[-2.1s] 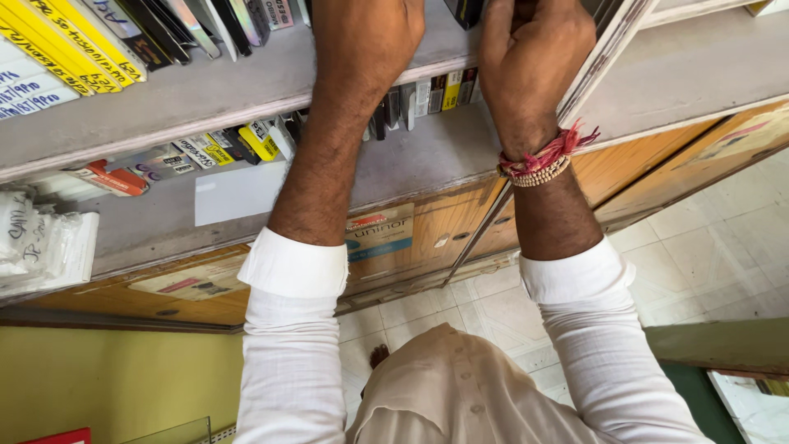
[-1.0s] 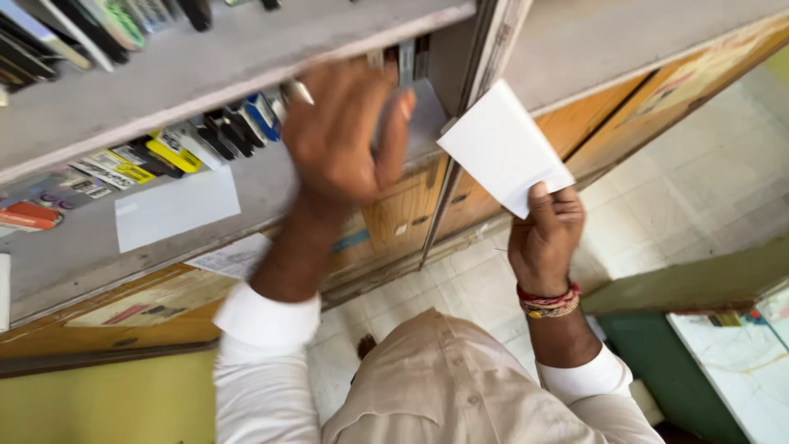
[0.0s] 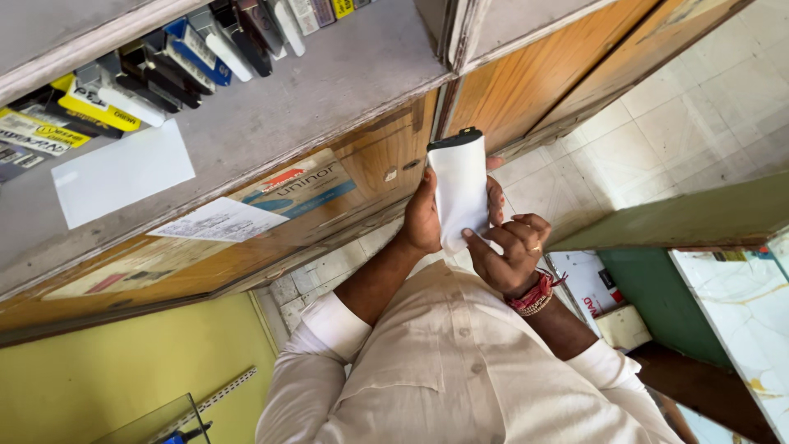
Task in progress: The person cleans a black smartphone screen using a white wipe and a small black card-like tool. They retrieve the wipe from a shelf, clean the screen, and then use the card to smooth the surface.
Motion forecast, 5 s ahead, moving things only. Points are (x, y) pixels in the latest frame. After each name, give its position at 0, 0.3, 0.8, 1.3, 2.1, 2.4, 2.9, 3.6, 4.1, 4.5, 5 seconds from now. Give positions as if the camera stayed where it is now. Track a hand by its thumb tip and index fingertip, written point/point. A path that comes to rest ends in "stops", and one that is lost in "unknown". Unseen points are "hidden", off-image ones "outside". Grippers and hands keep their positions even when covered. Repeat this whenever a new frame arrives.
white paper sleeve: (460, 195) (480, 211) (523, 270) (556, 341) outside outside outside outside outside outside outside
black screen protector with gold lettering: (455, 139) (489, 150) (602, 240) (693, 373) outside outside outside outside outside outside outside
left hand: (421, 169)/(499, 161) (451, 176)/(521, 185) (528, 252)/(555, 280) (542, 355)/(571, 356) outside outside outside outside outside outside outside
right hand: (470, 232)/(468, 237) (473, 253)/(498, 234) (640, 238)/(635, 238) (749, 413)/(740, 405) outside outside outside outside outside outside outside

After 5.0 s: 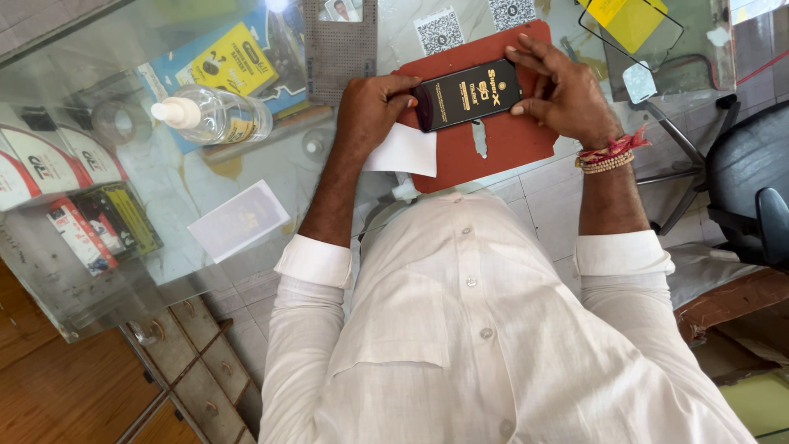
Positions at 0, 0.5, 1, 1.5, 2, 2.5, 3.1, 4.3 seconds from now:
white paper sleeve: (401, 150) (406, 151) (402, 152) (401, 154) (388, 171) (363, 233) (346, 181) (394, 152)
left hand: (412, 99)/(416, 78) (413, 101)/(418, 79) (413, 105)/(417, 77) (416, 108)/(417, 79) (386, 121)/(381, 104) (385, 194)/(398, 188) (345, 183)/(332, 164) (402, 175)/(397, 161)
right hand: (514, 113)/(525, 34) (517, 115)/(537, 27) (518, 114)/(535, 26) (520, 108)/(532, 26) (526, 104)/(552, 33) (379, 211)/(380, 199) (409, 202)/(421, 183) (543, 130)/(543, 106)

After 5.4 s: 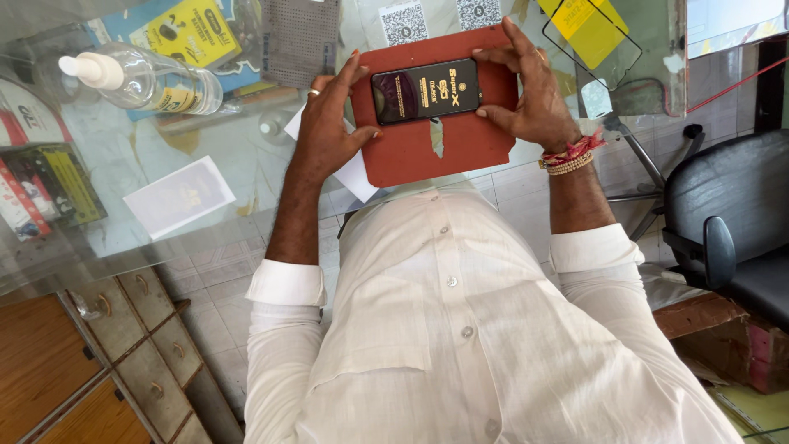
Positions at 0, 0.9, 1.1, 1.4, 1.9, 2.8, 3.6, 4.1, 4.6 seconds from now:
black screen protector with gold lettering: (427, 91) (429, 92) (427, 91) (425, 93) (425, 93) (465, 89) (376, 79) (365, 81) (403, 154)
left hand: (381, 139)/(354, 51) (388, 129)/(359, 46) (387, 130)/(360, 47) (350, 115)/(341, 89) (325, 115)/(321, 112) (368, 143)/(363, 133) (377, 83)/(379, 64) (362, 90)/(361, 59) (413, 159)/(413, 135)
right hand: (479, 114)/(510, 21) (479, 113)/(509, 23) (478, 114)/(509, 19) (514, 78)/(548, 26) (591, 56)/(586, 68) (504, 94)/(522, 79) (437, 280)/(445, 274) (425, 311)/(428, 309) (504, 299)/(515, 296)

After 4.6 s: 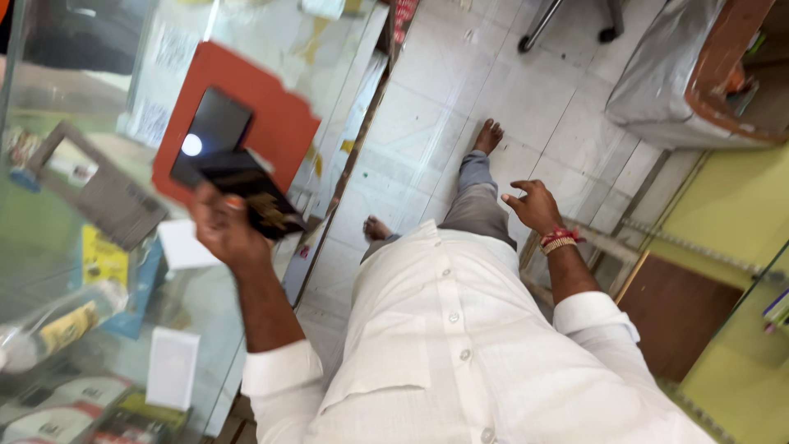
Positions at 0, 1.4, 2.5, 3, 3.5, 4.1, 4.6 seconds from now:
black screen protector with gold lettering: (250, 194) (441, 172) (498, 162) (420, 210) (361, 293) (234, 278) (189, 314)
small white wipe: hidden (471, 31) (512, 63) (476, 132) (354, 236) (177, 227) (148, 264)
left hand: (236, 196)/(223, 179) (435, 151)/(433, 150) (489, 132)/(494, 131) (405, 214)/(402, 208) (322, 267)/(330, 240) (171, 250)/(182, 251) (136, 286)/(143, 280)
right hand: (500, 196)/(510, 183) (467, 60)/(470, 38) (518, 51)/(508, 55) (465, 113)/(453, 109) (344, 229)/(324, 204) (190, 218)/(171, 196) (169, 247)/(154, 234)

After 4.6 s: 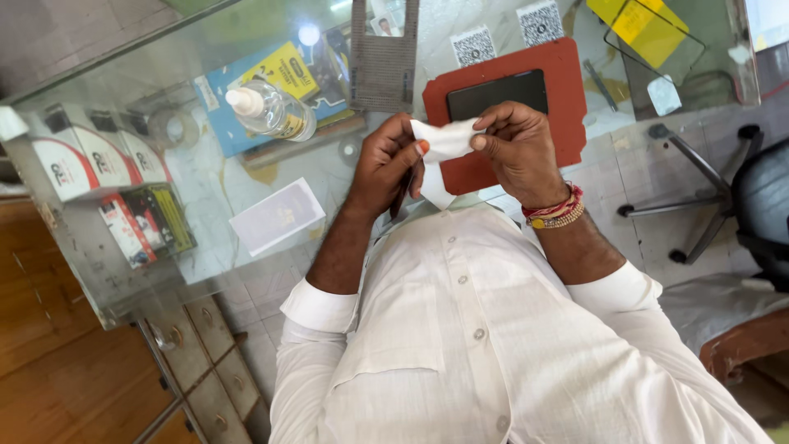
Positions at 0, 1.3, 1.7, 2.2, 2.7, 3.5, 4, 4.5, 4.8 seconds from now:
black screen protector with gold lettering: (402, 191) (457, 215) (468, 201) (457, 205) (458, 204) (390, 148) (376, 143) stops
small white wipe: (446, 138) (484, 167) (496, 161) (489, 163) (489, 155) (487, 118) (495, 107) (487, 102) (494, 96)
left hand: (424, 145)/(426, 144) (479, 178)/(471, 169) (484, 157)/(489, 161) (473, 161)/(485, 153) (450, 156)/(445, 141) (393, 160)/(372, 140) (435, 150)/(428, 109) (449, 124)/(448, 97) (453, 119)/(445, 113)
right hand: (474, 142)/(478, 125) (496, 164)/(503, 157) (501, 165)/(507, 163) (495, 163)/(504, 142) (494, 153)/(495, 147) (472, 149)/(488, 124) (456, 165)/(474, 116) (464, 144)/(473, 106) (472, 133)/(480, 101)

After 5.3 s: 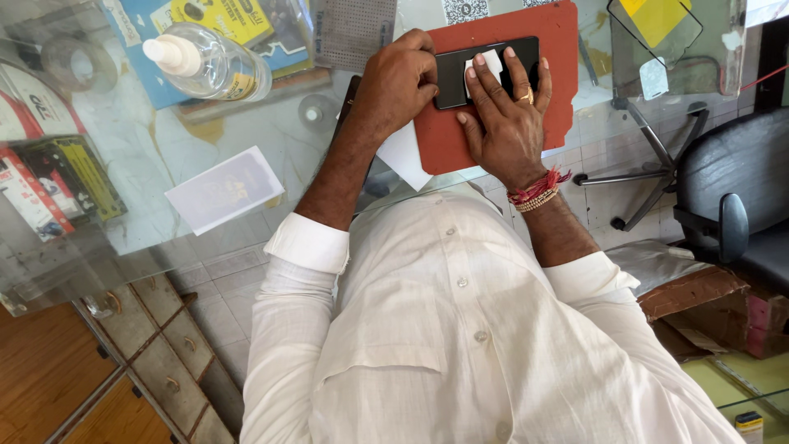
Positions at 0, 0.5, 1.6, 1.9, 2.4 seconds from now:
small white wipe: (483, 70) (448, 85) (456, 48) (526, 35) (541, 70)
left hand: (434, 91)/(426, 84) (416, 71)/(428, 30) (433, 110)/(435, 19) (440, 118)/(434, 23) (439, 118)/(434, 28)
right hand: (455, 111)/(467, 74) (422, 148)/(432, 87) (414, 137)/(451, 53) (465, 111)/(519, 35) (474, 128)/(535, 66)

